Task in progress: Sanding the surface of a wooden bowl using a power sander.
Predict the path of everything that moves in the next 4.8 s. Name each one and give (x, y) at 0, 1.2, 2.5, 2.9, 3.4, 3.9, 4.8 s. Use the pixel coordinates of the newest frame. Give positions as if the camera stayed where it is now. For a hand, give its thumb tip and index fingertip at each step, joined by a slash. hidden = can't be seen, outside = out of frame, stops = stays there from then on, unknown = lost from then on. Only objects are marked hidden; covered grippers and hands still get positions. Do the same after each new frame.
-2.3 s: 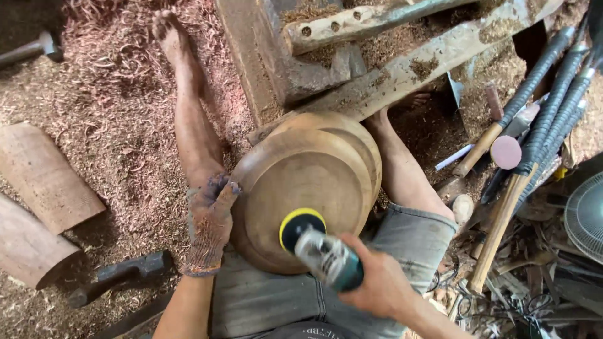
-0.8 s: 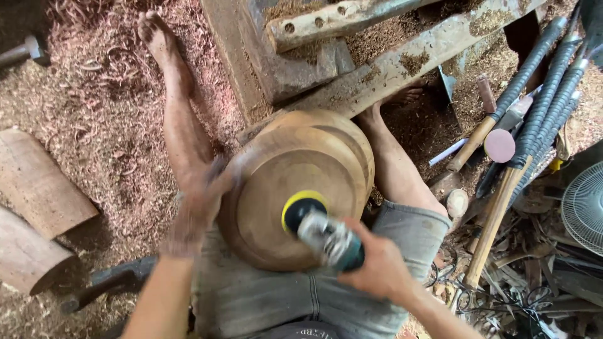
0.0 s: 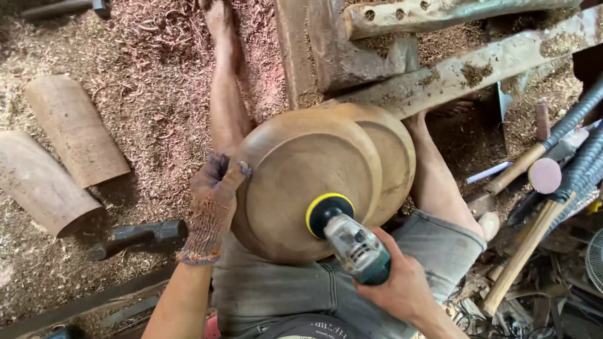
teal power sander with yellow disc: (353, 245) (343, 200) (361, 245) (344, 209) (358, 207) (357, 213) (388, 247)
round wooden bowl: (303, 186) (301, 182) (311, 184) (306, 185) (304, 182) (306, 181) (317, 186)
left hand: (240, 167)/(240, 164) (235, 164)/(234, 166) (241, 191)/(239, 184) (237, 194)/(239, 181) (235, 192)/(236, 184) (237, 190)/(237, 181) (254, 198)/(249, 176)
right hand: (360, 286)/(374, 229) (343, 241)/(355, 185) (365, 287)/(380, 231) (355, 253)/(362, 193) (365, 250)/(377, 191) (364, 253)/(373, 196) (382, 290)/(406, 236)

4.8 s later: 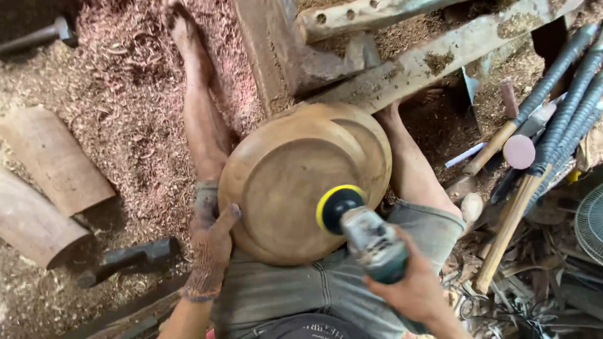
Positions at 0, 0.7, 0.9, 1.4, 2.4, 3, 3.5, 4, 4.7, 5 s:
teal power sander with yellow disc: (371, 242) (337, 230) (339, 198) (420, 240) (373, 181) (351, 199) (350, 201) (353, 199) (303, 233) (319, 173)
round wooden bowl: (295, 190) (292, 189) (287, 188) (289, 188) (267, 169) (265, 169) (264, 167) (264, 170) stops
left hand: (234, 209)/(227, 188) (228, 212)/(227, 193) (227, 210)/(225, 192) (223, 191)/(221, 183) (214, 156)/(211, 132) (210, 157)/(202, 128) (208, 157)/(203, 129) (212, 161)/(211, 138) (204, 155)/(209, 146) (203, 155)/(208, 151)
right hand: (369, 284)/(387, 229) (349, 269)/(352, 211) (344, 237)/(354, 183) (408, 282)/(438, 233) (379, 219)/(388, 166) (366, 235)/(362, 180) (372, 234)/(364, 177) (377, 234)/(364, 176) (325, 265)/(310, 209) (323, 214)/(329, 158)

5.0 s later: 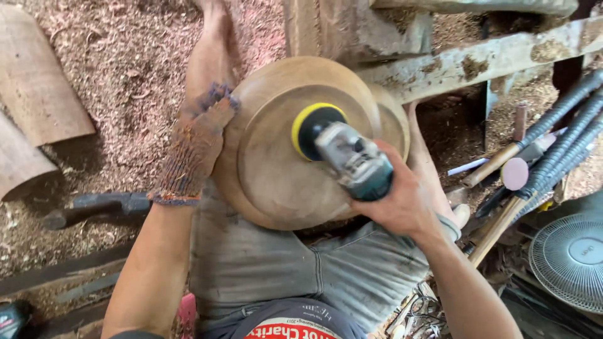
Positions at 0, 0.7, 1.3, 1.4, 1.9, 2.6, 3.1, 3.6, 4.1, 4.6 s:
teal power sander with yellow disc: (351, 157) (381, 164) (408, 198) (413, 168) (403, 194) (335, 227) (329, 155) (472, 266) (394, 270) (402, 277)
round wooden bowl: (296, 143) (301, 145) (301, 143) (301, 140) (300, 141) (294, 142) (300, 148) (308, 151) (321, 75) (548, 105)
left hand: (230, 104)/(236, 101) (233, 107)/(239, 109) (232, 108)/(232, 103) (230, 105)/(233, 107) (233, 109)/(235, 104) (235, 112)/(236, 95) (241, 114)/(247, 101) (247, 133)/(237, 115) (247, 91)/(252, 97) (510, 80)/(504, 66)
right hand: (344, 201)/(365, 143) (369, 207)/(400, 152) (400, 244)/(438, 190) (407, 213)/(439, 159) (405, 234)/(421, 177) (349, 266)/(349, 205) (331, 200)/(348, 141) (461, 293)/(447, 259) (402, 290)/(388, 257) (411, 294)/(395, 276)

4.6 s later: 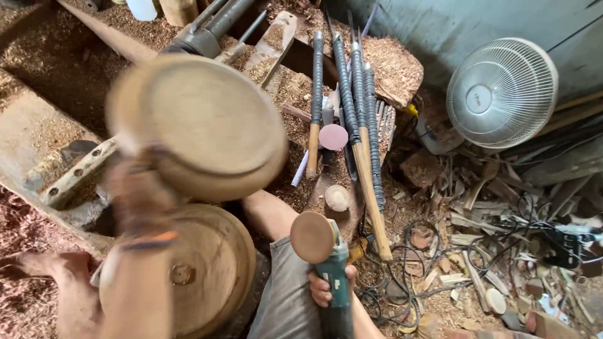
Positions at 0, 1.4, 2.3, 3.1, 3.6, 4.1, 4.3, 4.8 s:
teal power sander with yellow disc: (330, 268) (319, 240) (227, 285) (238, 246) (214, 259) (204, 284) (208, 283) (237, 255)
round wooden bowl: (198, 127) (250, 117) stops
round wooden bowl: (183, 274) (175, 266) (167, 278) (145, 282) (144, 282) (147, 276) (143, 278) (150, 277)
left hand: (150, 154)/(139, 152) (137, 309)/(121, 317) (113, 323)/(106, 312) (85, 316)/(78, 306) (89, 319)/(77, 309) (96, 312)/(81, 303) (96, 314)/(84, 302) (98, 315)/(86, 302)
right hand: (351, 270)/(322, 275) (330, 246)/(304, 237) (245, 316)/(234, 262) (256, 283)/(245, 227) (236, 286)/(211, 242) (234, 306)/(200, 262) (237, 303)/(202, 262) (264, 278)/(233, 237)

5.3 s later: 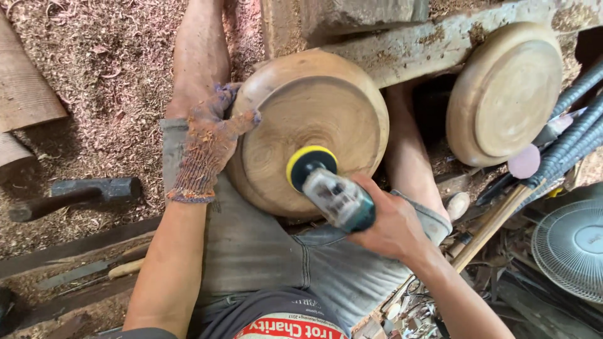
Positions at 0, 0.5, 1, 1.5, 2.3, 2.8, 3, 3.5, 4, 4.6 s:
teal power sander with yellow disc: (335, 196) (338, 168) (346, 154) (323, 175) (348, 204) (394, 229) (373, 217) (332, 208) (319, 215) (306, 189)
round wooden bowl: (308, 135) (307, 135) (307, 134) (310, 136) (315, 143) (287, 160) (301, 162) (293, 165) (283, 151) (282, 149)
left hand: (254, 118)/(250, 91) (253, 120)/(251, 92) (253, 120)/(250, 90) (251, 113)/(250, 91) (262, 99)/(258, 106) (217, 171)/(217, 157) (221, 152)/(224, 132) (248, 125)/(255, 106) (222, 128)/(226, 117) (220, 128)/(225, 119)
right hand: (346, 240)/(349, 181) (340, 207)/(352, 150) (349, 198)/(364, 141) (329, 221)/(337, 161) (361, 244)/(365, 187) (383, 269)/(411, 215) (369, 257)/(391, 203) (344, 250)/(347, 190) (334, 252)/(334, 191) (326, 232)/(322, 167)

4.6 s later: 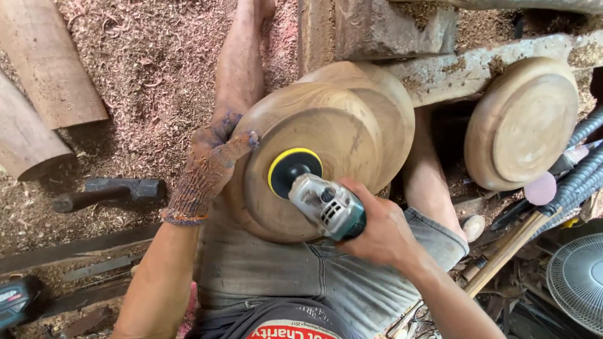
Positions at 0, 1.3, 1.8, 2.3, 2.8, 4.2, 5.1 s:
teal power sander with yellow disc: (323, 202) (341, 234) (331, 208) (341, 197) (373, 220) (343, 220) (351, 230)
left hand: (249, 140)/(253, 132) (253, 145)/(255, 125) (291, 104)/(291, 103) (261, 122)/(255, 115) (256, 118)/(256, 100) (248, 127)/(246, 116) (250, 126)/(242, 110)
right hand: (340, 246)/(340, 183) (359, 270)/(355, 209) (337, 255)/(345, 191) (354, 242)/(359, 180) (376, 259)/(391, 203) (355, 262)/(356, 201) (364, 264)/(368, 229)

